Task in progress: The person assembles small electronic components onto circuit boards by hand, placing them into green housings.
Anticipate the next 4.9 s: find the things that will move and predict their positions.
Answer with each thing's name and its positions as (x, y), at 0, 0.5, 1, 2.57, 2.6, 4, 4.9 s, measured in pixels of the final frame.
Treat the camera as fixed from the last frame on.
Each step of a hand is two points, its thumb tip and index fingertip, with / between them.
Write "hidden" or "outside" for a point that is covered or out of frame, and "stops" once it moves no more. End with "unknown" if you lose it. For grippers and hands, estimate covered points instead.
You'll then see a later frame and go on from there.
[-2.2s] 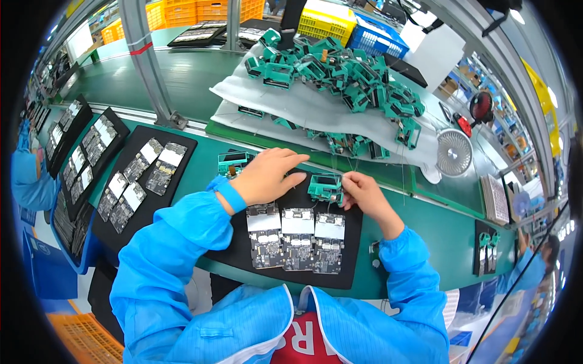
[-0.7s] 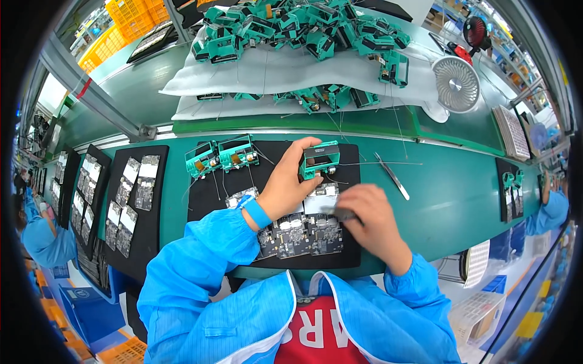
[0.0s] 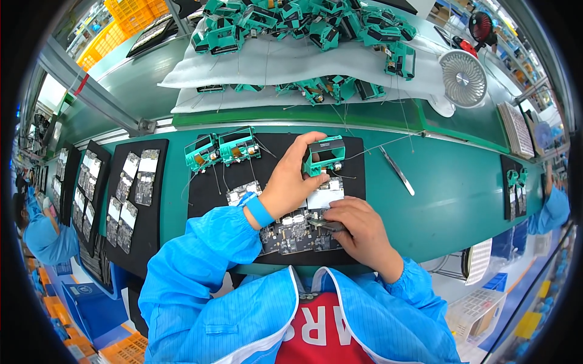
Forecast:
green plastic housing: (325, 156) (330, 156) (336, 160) (315, 148) stops
green plastic housing: (239, 146) (239, 146) (239, 146) (260, 145) (265, 147) (291, 160) (294, 159)
small green and black pry tool: (328, 224) (328, 223) (353, 187) (314, 204) (307, 214) (300, 226) hidden
left hand: (325, 179)/(322, 138) (327, 179)/(328, 139) (325, 179)/(335, 144) (254, 160)/(246, 127) (260, 161)/(251, 126) (287, 181)/(287, 145) (282, 184)/(288, 142)
right hand: (334, 233)/(328, 216) (334, 232)/(329, 216) (349, 193)/(347, 181) (314, 207)/(310, 196) (305, 221)/(301, 210) (303, 232)/(296, 220) (305, 192)/(295, 183)

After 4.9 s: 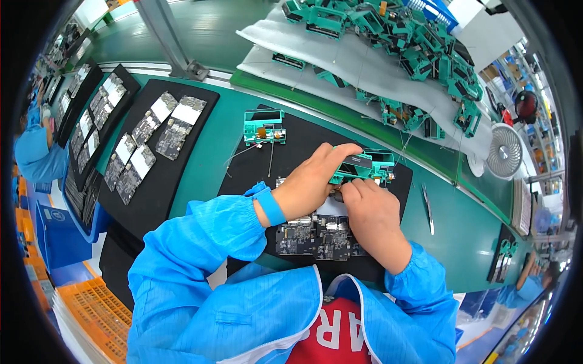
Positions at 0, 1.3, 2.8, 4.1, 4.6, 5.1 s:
green plastic housing: (353, 167) (339, 158) (339, 158) (339, 158) (339, 158) (336, 163)
green plastic housing: (264, 127) (313, 162) (310, 158) (293, 152) (277, 139) (258, 150)
circuit board with white label: (371, 221) (371, 221) (371, 221) (371, 221) (371, 221) (383, 225)
black foam mat: (314, 200) (314, 200) (314, 200) (314, 200) (320, 196) (333, 211)
small green and black pry tool: hidden (324, 192) (301, 237) (396, 210) (422, 234) (422, 234)
left hand: (330, 186)/(355, 150) (303, 176)/(307, 134) (297, 179)/(309, 132) (287, 174)/(283, 127) (257, 148)/(252, 118) (222, 149)/(226, 124)
right hand: (351, 202)/(346, 191) (319, 199)/(310, 184) (311, 241)/(301, 226) (384, 214)/(398, 194) (373, 246)/(395, 230) (417, 272)/(410, 235)

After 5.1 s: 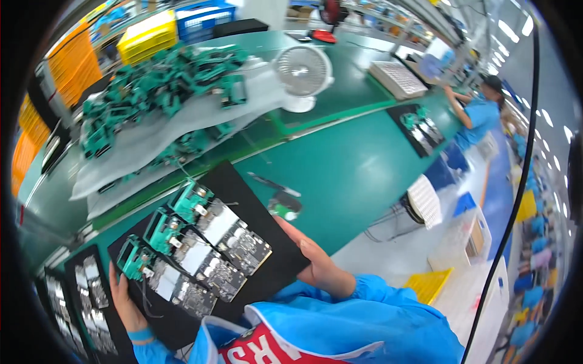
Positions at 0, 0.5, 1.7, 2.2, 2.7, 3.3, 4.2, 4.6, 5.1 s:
green plastic housing: (191, 200) (336, 146) (395, 113) hidden hidden hidden hidden hidden hidden
green plastic housing: (164, 229) (320, 160) (386, 117) hidden hidden hidden hidden hidden hidden
green plastic housing: (135, 258) (287, 181) (374, 124) hidden hidden hidden hidden hidden hidden
circuit board with white label: (235, 237) (367, 173) (412, 131) hidden hidden hidden hidden hidden hidden
circuit board with white label: (210, 266) (358, 187) (404, 137) hidden hidden hidden hidden hidden hidden
circuit board with white label: (182, 291) (336, 211) (395, 145) hidden hidden hidden hidden hidden hidden
black foam mat: (208, 255) (321, 202) (387, 140) (452, 121) hidden hidden hidden hidden hidden
black foam mat: (96, 305) (96, 305) (96, 305) (96, 305) (107, 300) (142, 302) (184, 254) stops
circuit board with white label: hidden hidden hidden hidden (88, 276) (132, 276) (184, 246) (182, 263) (184, 242)
circuit board with white label: hidden hidden hidden hidden (105, 264) (170, 282) (230, 273) (235, 272) (248, 249)
circuit board with white label: hidden hidden hidden hidden (92, 322) (111, 314) (151, 237) (131, 267) (147, 283)
circuit board with white label: hidden hidden hidden hidden (107, 316) (138, 323) (176, 268) (152, 273) (169, 277)
left hand: (122, 274)/(114, 255) (260, 223)/(243, 194) (226, 275)/(226, 261) (197, 309)/(190, 297) (134, 352)/(133, 362) (154, 356)/(133, 353) (171, 250)/(158, 226) (149, 266)/(127, 257) (179, 297)/(153, 278)
right hand: (302, 242)/(275, 219) (375, 212)/(362, 203) (373, 161)/(384, 144) (404, 149)/(415, 149) (397, 132)/(407, 124) (285, 180)/(270, 170) (229, 279)/(201, 250) (224, 274)/(200, 265) (258, 273)/(236, 254)

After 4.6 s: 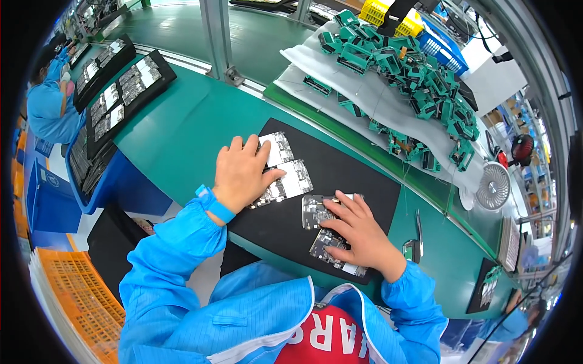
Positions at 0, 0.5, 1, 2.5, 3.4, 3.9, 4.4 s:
circuit board with white label: (328, 211) (350, 201) (355, 200) (354, 201) (352, 200) (354, 201) (346, 197)
circuit board with white label: (338, 253) (360, 249) (387, 245) (110, 122) (111, 129) (131, 132) (180, 181)
circuit board with white label: (269, 157) (282, 190) (275, 204) stops
circuit board with white label: (282, 183) (311, 210) stops
stack of black mats with circuit boards: (126, 96) (126, 96) (126, 96) (126, 96) (120, 101) (131, 108) (178, 143)
left hand: (278, 173)/(268, 145) (282, 224)/(285, 191) (346, 254)/(362, 216) (90, 126)/(85, 127) (88, 128)/(85, 143) (106, 151)/(108, 151) (136, 202)/(128, 202)
right hand: (331, 247)/(326, 222) (348, 270)/(357, 245) (381, 265)/(388, 241) (350, 233)/(347, 223) (344, 229)/(345, 221) (345, 229)/(344, 221) (334, 235)/(335, 226)

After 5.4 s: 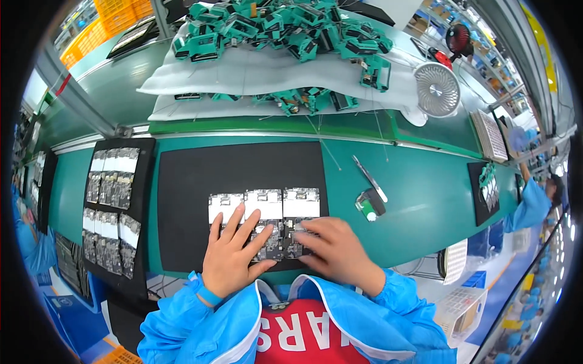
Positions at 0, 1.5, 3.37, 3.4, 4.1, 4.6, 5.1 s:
metal tweezers: (370, 178) (314, 207) (280, 210) (282, 210) (247, 211) (253, 207) (342, 170)
right hand: (309, 252)/(303, 231) (318, 217)/(315, 202) (288, 220)/(282, 204) (290, 221)/(283, 205) (249, 221)/(245, 208) (261, 215)/(253, 194) (336, 153)/(333, 138)

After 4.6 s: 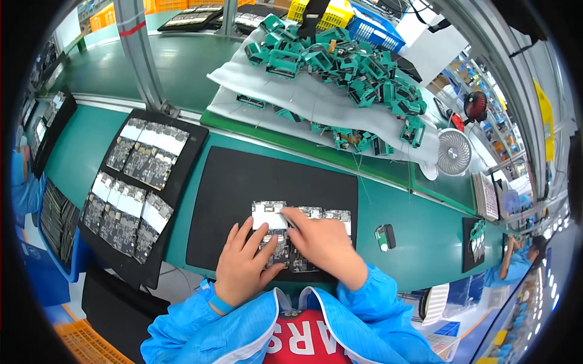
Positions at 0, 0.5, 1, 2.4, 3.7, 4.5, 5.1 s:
small green and black pry tool: (385, 238) (385, 238) hidden hidden (368, 239) (332, 259) (373, 226)
metal tweezers: (289, 220) (374, 203) (378, 211) stops
green plastic housing: hidden hidden (319, 62) (338, 165) (342, 179) (340, 191) (344, 194)
green plastic housing: hidden hidden (283, 58) (238, 172) stops
left hand: (279, 266)/(275, 240) (298, 205)/(300, 173) (300, 84)/(301, 67) (290, 192)/(299, 165) (341, 198)/(341, 163) (334, 214)/(343, 177) (332, 212)/(347, 180)
right hand: (296, 229)/(293, 208) (370, 189)/(371, 176) (329, 73)/(334, 56) (342, 150)/(335, 133) (356, 247)/(357, 235) (322, 272)/(324, 254) (355, 231)/(359, 223)

